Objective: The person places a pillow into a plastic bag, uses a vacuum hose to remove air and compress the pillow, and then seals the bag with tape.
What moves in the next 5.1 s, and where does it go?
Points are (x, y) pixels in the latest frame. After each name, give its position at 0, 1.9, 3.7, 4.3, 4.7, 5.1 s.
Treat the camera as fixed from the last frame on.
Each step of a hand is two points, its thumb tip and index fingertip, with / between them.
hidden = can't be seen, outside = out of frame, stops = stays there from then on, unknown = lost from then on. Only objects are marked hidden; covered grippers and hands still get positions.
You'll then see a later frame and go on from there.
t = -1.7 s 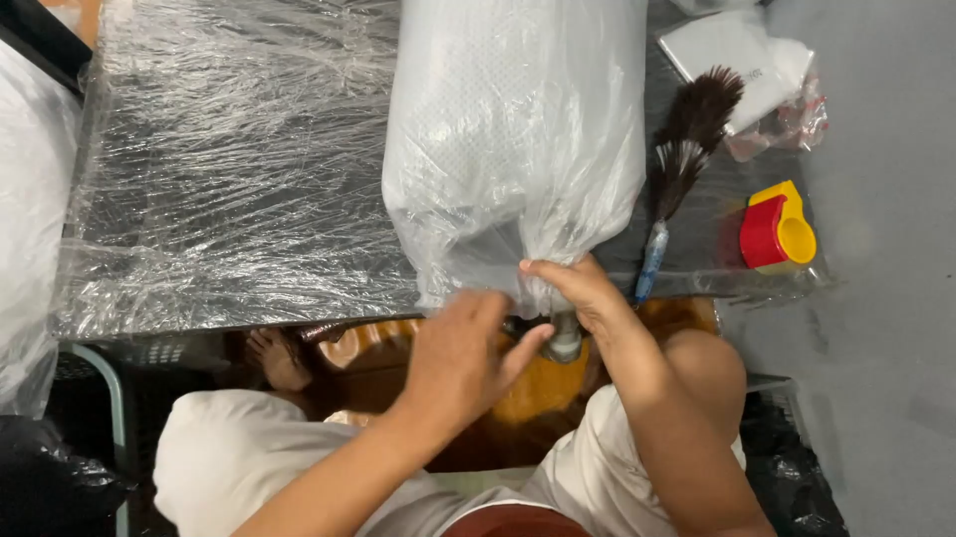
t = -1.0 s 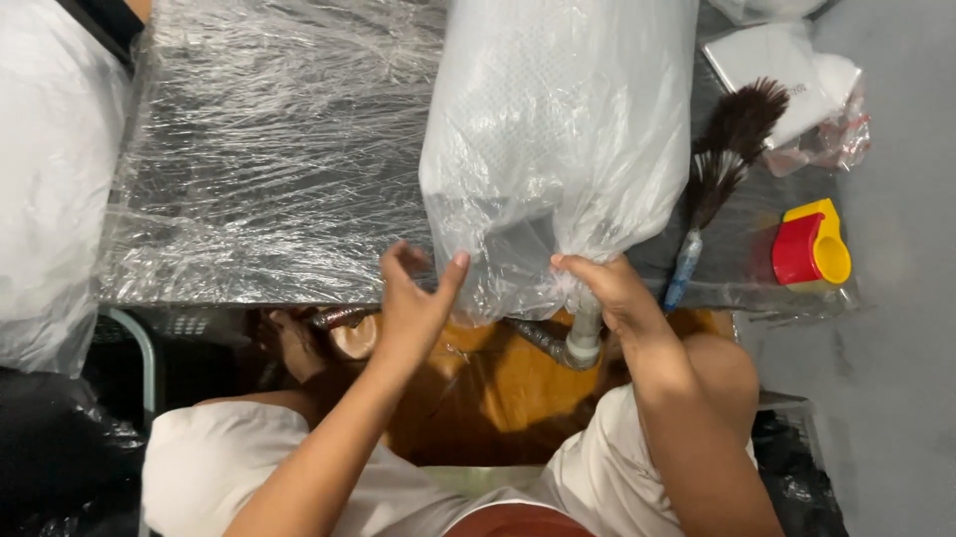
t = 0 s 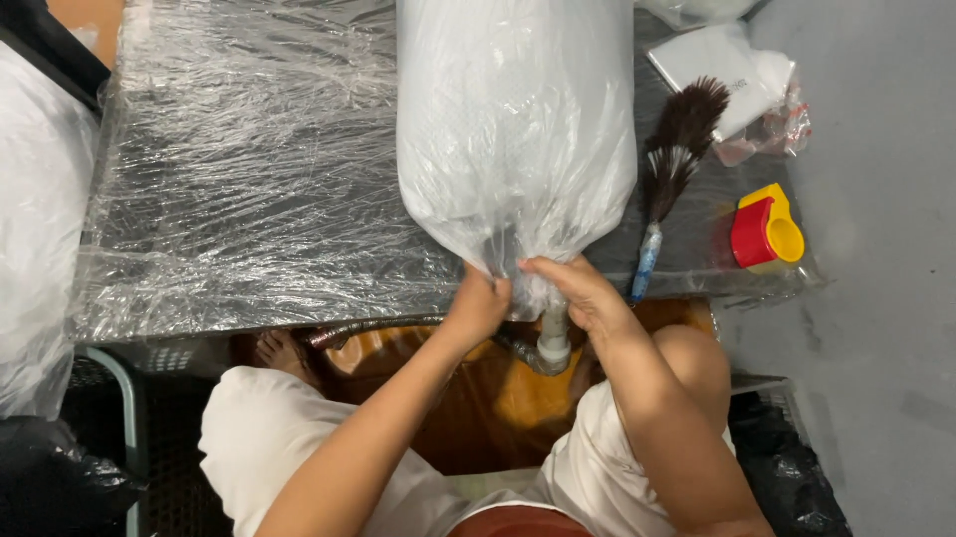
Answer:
white pillow in clear plastic bag: (515, 112) hidden (525, 92) (522, 138) (513, 130) (511, 127)
ribbed vacuum hose with grey nozzle: (536, 359) hidden (537, 349) (553, 382) stops
left hand: (506, 269)/(492, 251) (273, 516)/(256, 519) (236, 483)/outside (529, 206)/(490, 123) (526, 216)/(489, 142) (529, 216)/(490, 145)

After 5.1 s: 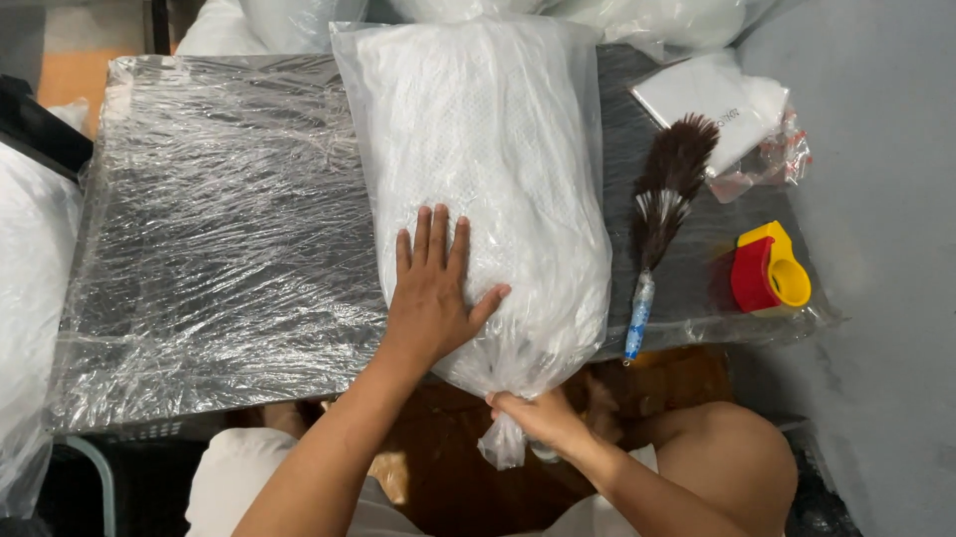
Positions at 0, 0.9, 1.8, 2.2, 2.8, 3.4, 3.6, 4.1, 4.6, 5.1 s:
right hand: (491, 396)/(494, 411) (491, 397)/(496, 398) (492, 398)/(499, 401) (493, 397)/(499, 402) (492, 396)/(496, 385) (492, 397)/(496, 387) (493, 397)/(498, 394) (492, 399)/(499, 398) (493, 397)/(501, 400) (493, 397)/(498, 389)

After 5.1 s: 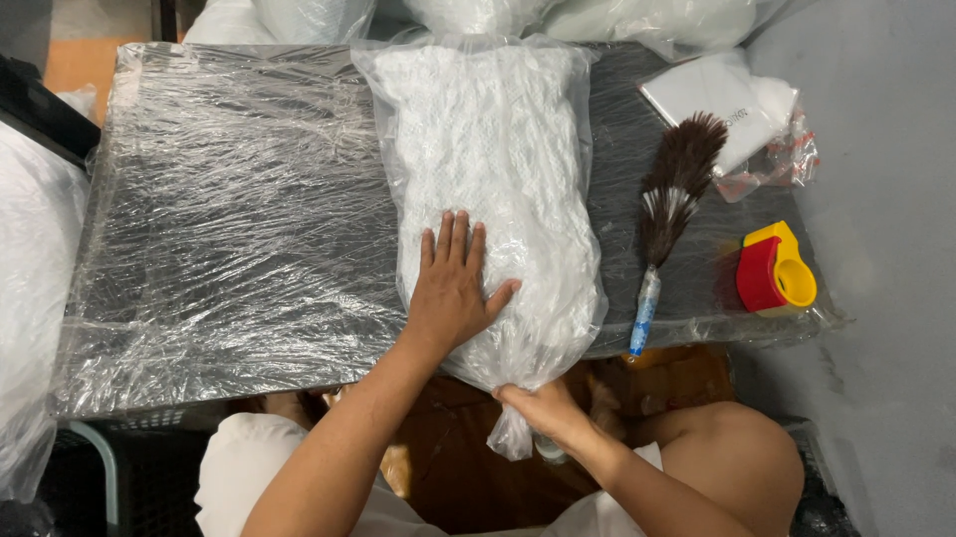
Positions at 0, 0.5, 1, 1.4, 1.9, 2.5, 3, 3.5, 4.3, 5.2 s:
left hand: (518, 282)/(480, 223) (518, 283)/(479, 224) (518, 282)/(480, 224) (518, 283)/(480, 224) (518, 283)/(481, 225) (519, 283)/(481, 226) (518, 283)/(482, 225) (519, 282)/(482, 225) (519, 283)/(484, 226) (374, 216)/(382, 229)

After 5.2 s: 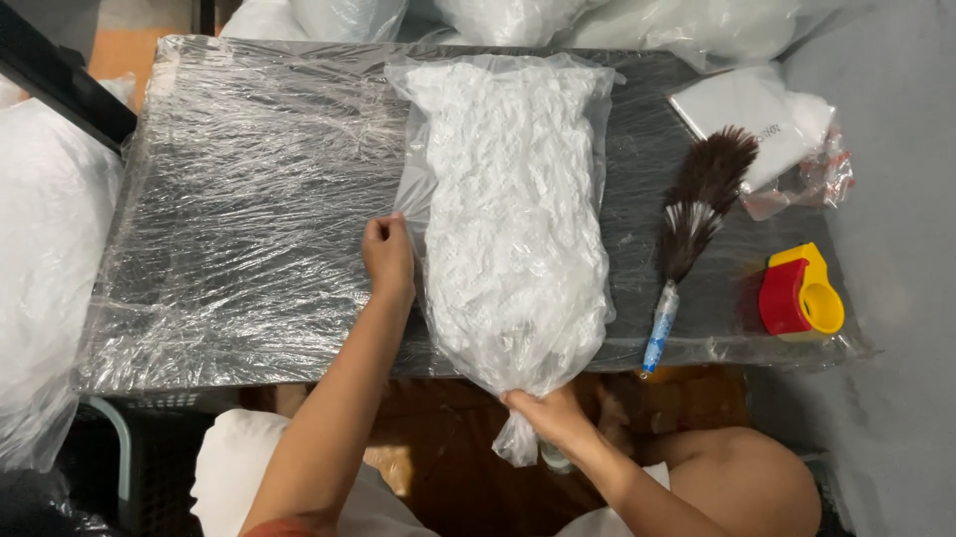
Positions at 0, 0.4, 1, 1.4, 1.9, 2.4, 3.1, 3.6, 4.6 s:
white pillow in clear plastic bag: (512, 221) (510, 221) (507, 220) (502, 220) (502, 210) (526, 209) (519, 213) (532, 216) (509, 216)
ribbed vacuum hose with grey nozzle: (554, 461) (557, 458) hidden hidden hidden (609, 437) hidden hidden (558, 458)
left hand: (394, 215)/(401, 229) (400, 177)/(397, 200) (379, 142)/(377, 155) (361, 127)/(365, 131) (599, 203)/(595, 209) (601, 221)/(585, 216) (627, 298)/(610, 245) (592, 322)/(580, 262) (544, 318)/(537, 250)
right hand: (505, 396)/(508, 380) (507, 396)/(513, 383) (507, 399)/(511, 367) (514, 403)/(514, 392) (505, 399)/(511, 384) (499, 380)/(496, 347) (495, 389)/(503, 368) (507, 393)/(510, 370) (507, 402)/(506, 392)

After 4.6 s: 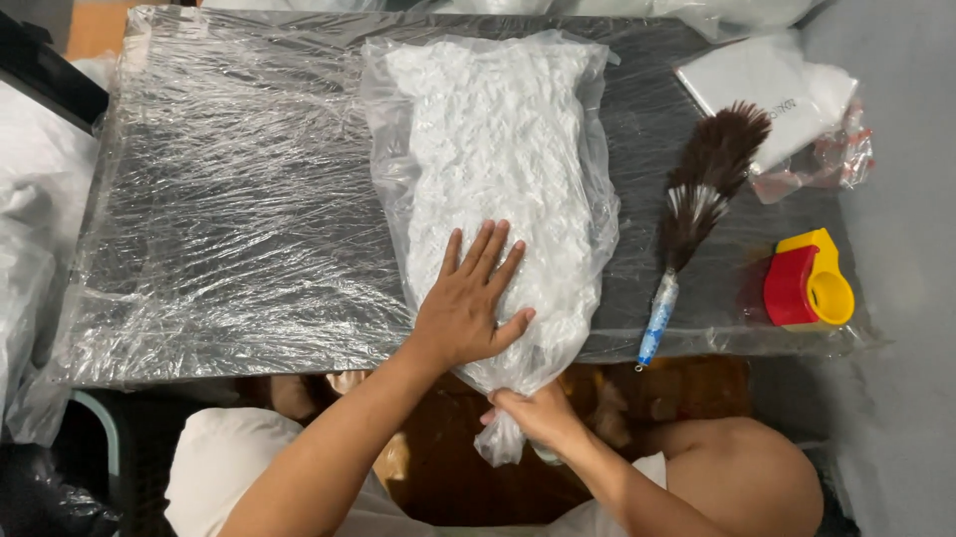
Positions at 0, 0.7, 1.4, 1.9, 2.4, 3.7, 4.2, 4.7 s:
right hand: (495, 395)/(495, 385) (496, 396)/(496, 389) (497, 395)/(500, 393) (496, 395)/(498, 385) (497, 395)/(499, 388) (496, 394)/(497, 379) (495, 393)/(499, 364) (496, 394)/(497, 375)

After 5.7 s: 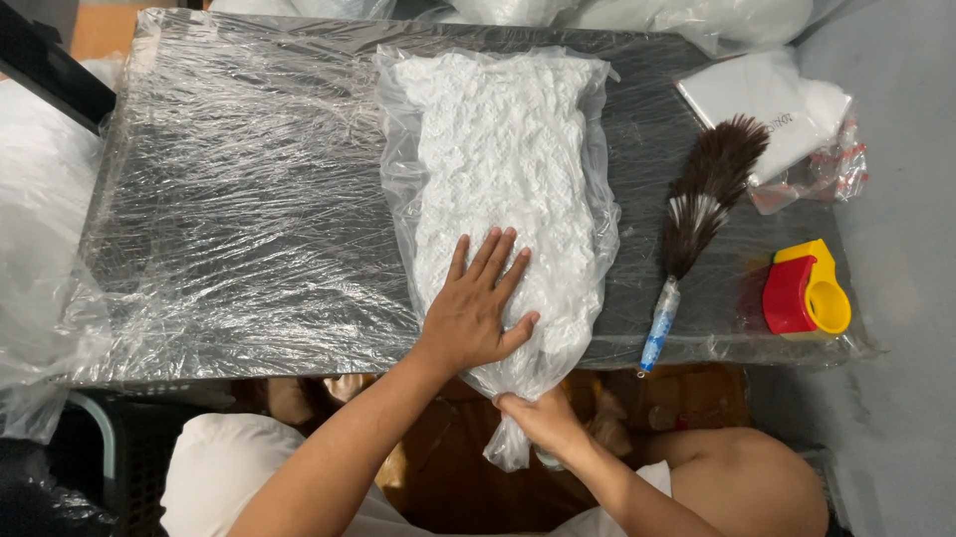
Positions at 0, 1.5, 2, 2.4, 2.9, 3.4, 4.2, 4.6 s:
left hand: (538, 315)/(532, 248) (538, 315)/(532, 247) (538, 315)/(532, 247) (538, 315)/(531, 248) (533, 298)/(512, 227) (468, 276)/(415, 274) (435, 257)/(433, 287) (398, 242)/(407, 250)

